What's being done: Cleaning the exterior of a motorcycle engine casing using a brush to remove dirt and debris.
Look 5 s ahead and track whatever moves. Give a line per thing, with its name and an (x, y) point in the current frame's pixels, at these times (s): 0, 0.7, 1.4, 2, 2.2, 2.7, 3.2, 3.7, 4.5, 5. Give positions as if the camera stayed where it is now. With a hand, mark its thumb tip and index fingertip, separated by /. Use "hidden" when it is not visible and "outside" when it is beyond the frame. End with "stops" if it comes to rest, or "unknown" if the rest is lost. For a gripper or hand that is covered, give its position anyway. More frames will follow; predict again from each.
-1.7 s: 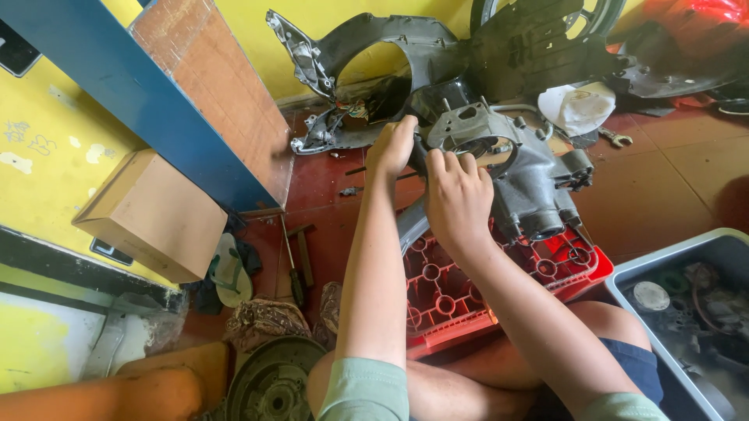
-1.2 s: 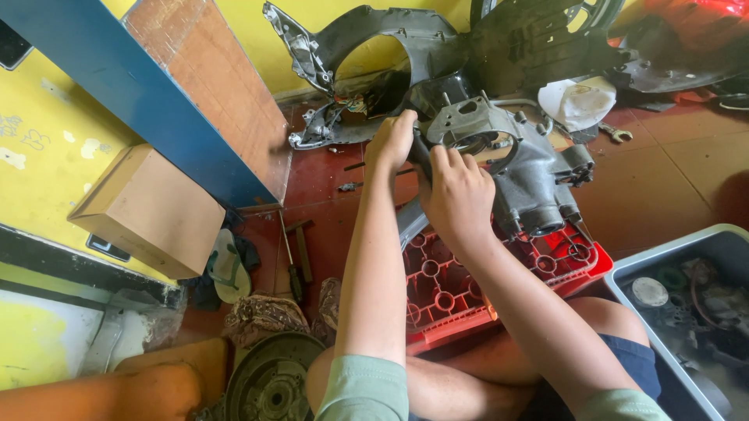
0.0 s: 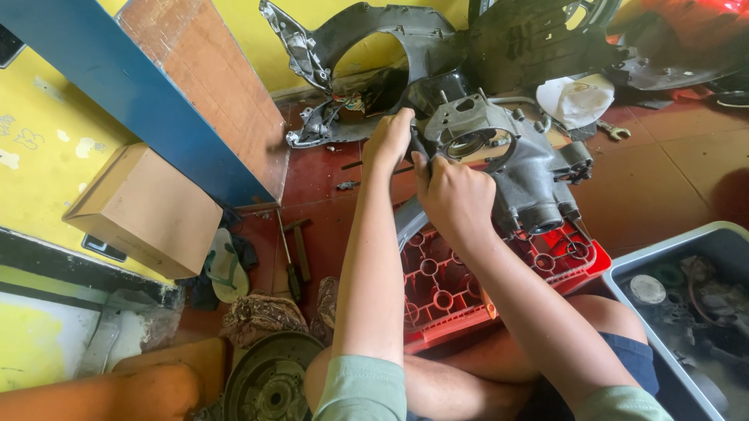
small black-handled screwdriver: (419, 146) (418, 148) (420, 149) (419, 146) (419, 148) (417, 145) (418, 150) (417, 151) (422, 166) (427, 188)
left hand: (414, 113)/(414, 130) (414, 114)/(411, 130) (415, 113)/(412, 129) (414, 114)/(412, 130) (414, 111)/(412, 130) (412, 112)/(409, 132) (410, 112)/(410, 129) (404, 98)/(412, 116) (422, 118)/(408, 116) (420, 155)/(407, 135)
right hand: (420, 165)/(442, 182) (416, 166)/(440, 181) (421, 170)/(439, 174) (419, 157)/(426, 196) (417, 172)/(437, 180) (415, 157)/(417, 198) (414, 171)/(437, 183) (410, 172)/(431, 186) (422, 185)/(417, 204) (423, 206)/(419, 224)

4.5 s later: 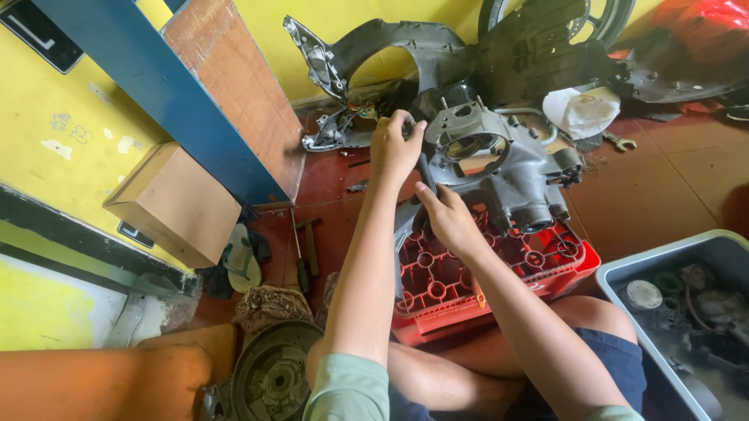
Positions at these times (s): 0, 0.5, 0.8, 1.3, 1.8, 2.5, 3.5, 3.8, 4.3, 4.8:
small black-handled screwdriver: (424, 170) (426, 190) (437, 220) (445, 245) (512, 327) (646, 391) (727, 374) (724, 385) (715, 394) (701, 385)
left hand: (425, 127)/(413, 124) (421, 160)/(411, 141) (432, 204)/(426, 179) (437, 228)/(451, 231) (506, 317)/(521, 322) (668, 391)/(678, 390) (688, 368)/(685, 360) (664, 372)/(662, 367) (674, 367)/(667, 371) (656, 342)/(655, 336)
right hand: (422, 187)/(417, 204) (422, 206)/(419, 223) (431, 245)/(443, 259) (440, 268)/(454, 270) (514, 355)/(505, 354) (622, 408)/(616, 379) (723, 386)/(725, 372) (723, 398)/(724, 391) (727, 401)/(717, 394) (676, 389)/(686, 386)

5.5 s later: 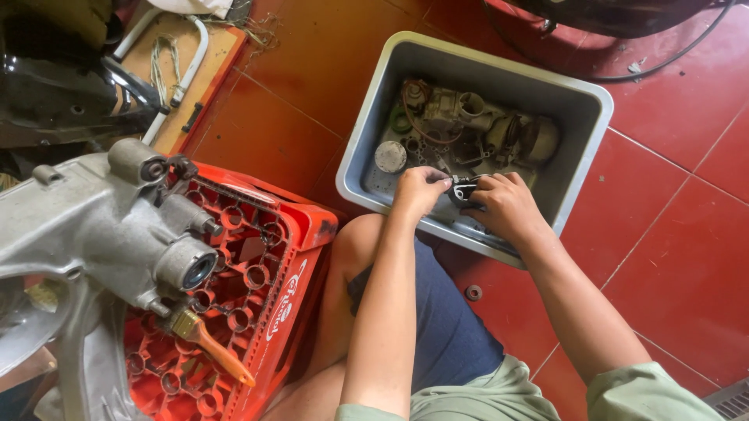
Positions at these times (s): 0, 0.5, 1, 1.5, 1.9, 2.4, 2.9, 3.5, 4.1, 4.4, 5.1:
small black-handled screwdriver: (468, 181) (483, 188) (489, 188) (397, 263) (205, 415) outside (177, 384) (183, 379) outside outside outside
left hand: (448, 187)/(448, 182) (431, 192)/(434, 191) (464, 189)/(467, 181) (361, 295)/(363, 279) outside/(212, 416) outside (211, 388)/(209, 379) (215, 371)/(213, 367) (166, 412)/(170, 402) outside (126, 416)/(107, 356)
right hand: (466, 216)/(475, 205) (491, 191)/(486, 185) (505, 200)/(498, 186) (403, 265)/(404, 234) (275, 389)/(253, 360) outside (188, 373)/(183, 353) (207, 386)/(199, 361) (181, 412)/(166, 395) outside outside

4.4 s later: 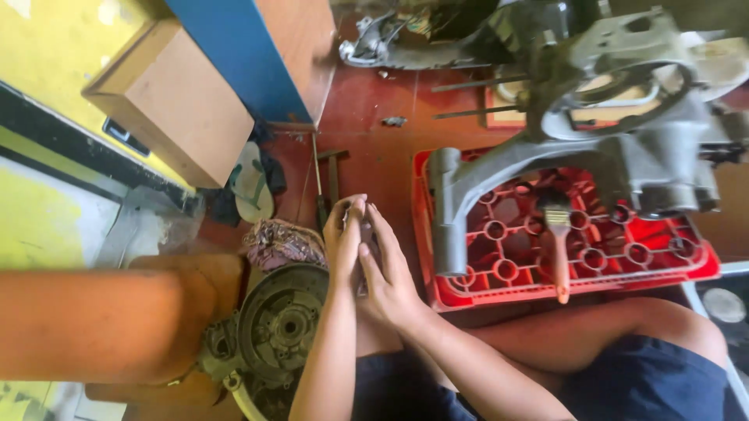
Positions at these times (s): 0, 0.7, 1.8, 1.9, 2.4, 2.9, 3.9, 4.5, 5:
grey metal engine casing: (614, 129) (614, 129) (612, 137) (610, 136) (624, 126) (604, 131) (597, 138) (589, 153) (577, 174)
orange-handled paintbrush: (559, 246) hidden (530, 249) (521, 243) (669, 161) (637, 158) (719, 172) (731, 192) (726, 216)
left hand: (360, 205)/(365, 198) (549, 240)/(560, 204) (525, 110)/(491, 114) (548, 108)/(497, 116) (554, 131)/(523, 119) (540, 147)/(513, 127) (511, 176)/(502, 143) (506, 181)/(490, 163) (502, 207)/(486, 171)
right hand: (364, 250)/(368, 208) (542, 307)/(534, 237) (544, 259)/(524, 240) (537, 258)/(521, 239) (648, 136)/(653, 122) (617, 135)/(624, 120) (734, 146)/(720, 135) outside/(732, 171) outside/(725, 185)

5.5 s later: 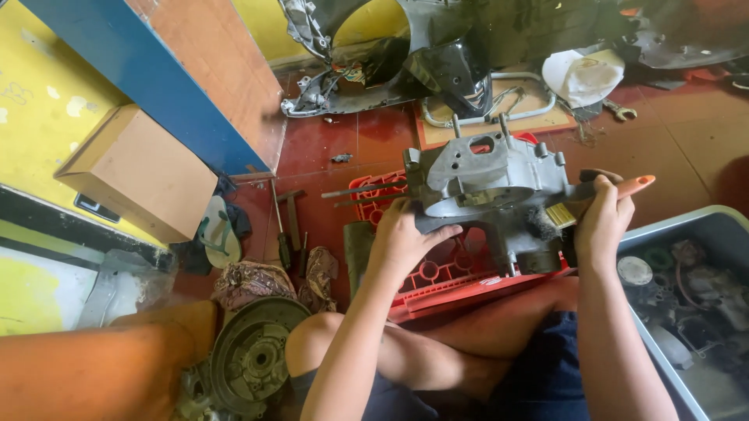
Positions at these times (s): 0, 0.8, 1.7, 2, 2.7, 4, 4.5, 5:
grey metal engine casing: (491, 193) (479, 185) stops
orange-handled paintbrush: (591, 203) (582, 168) (613, 204) (496, 211) (456, 223) (457, 227) (446, 226) (447, 225)
left hand: (458, 229)/(431, 205) (430, 189)/(406, 213) (413, 188)/(406, 206) (413, 192)/(407, 207) (410, 190)/(407, 203) (415, 193)/(410, 207) (412, 192)/(411, 206) (410, 187)/(402, 207)
right hand: (605, 185)/(589, 174) (597, 141)/(577, 153) (633, 185)/(599, 187) (480, 203)/(479, 193) (440, 211)/(439, 207) (443, 223)/(448, 219) (432, 225)/(432, 217) (433, 217)/(432, 216)

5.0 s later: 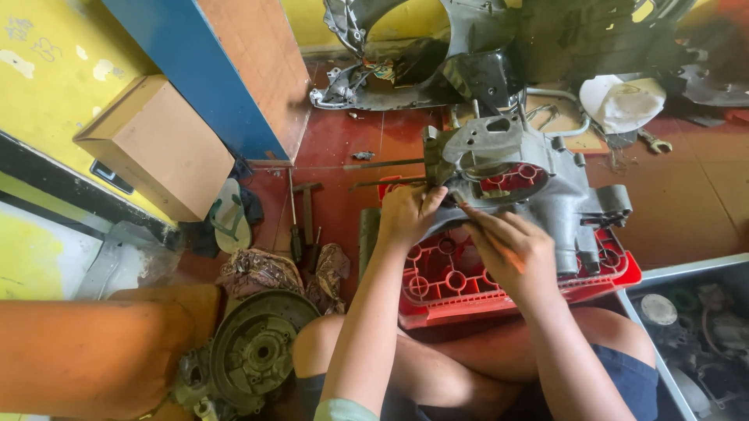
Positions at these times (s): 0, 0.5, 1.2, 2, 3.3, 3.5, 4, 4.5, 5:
orange-handled paintbrush: (487, 232) (450, 209) (450, 228) (551, 231) (486, 227) (501, 234) (523, 224) (510, 225) (498, 225)
left hand: (447, 189)/(433, 209) (416, 173)/(415, 213) (421, 174)/(421, 214) (420, 171)/(421, 210) (419, 178)/(418, 200) (417, 173)/(422, 205) (419, 179)/(418, 189) (414, 173)/(418, 208) (413, 171)/(414, 214)
right hand: (472, 222)/(472, 220) (438, 201)/(440, 188) (440, 219)/(440, 212) (560, 214)/(550, 222) (467, 224)/(467, 208) (481, 231)/(482, 221) (504, 212)/(509, 197) (496, 219)/(497, 202) (477, 223)/(479, 211)

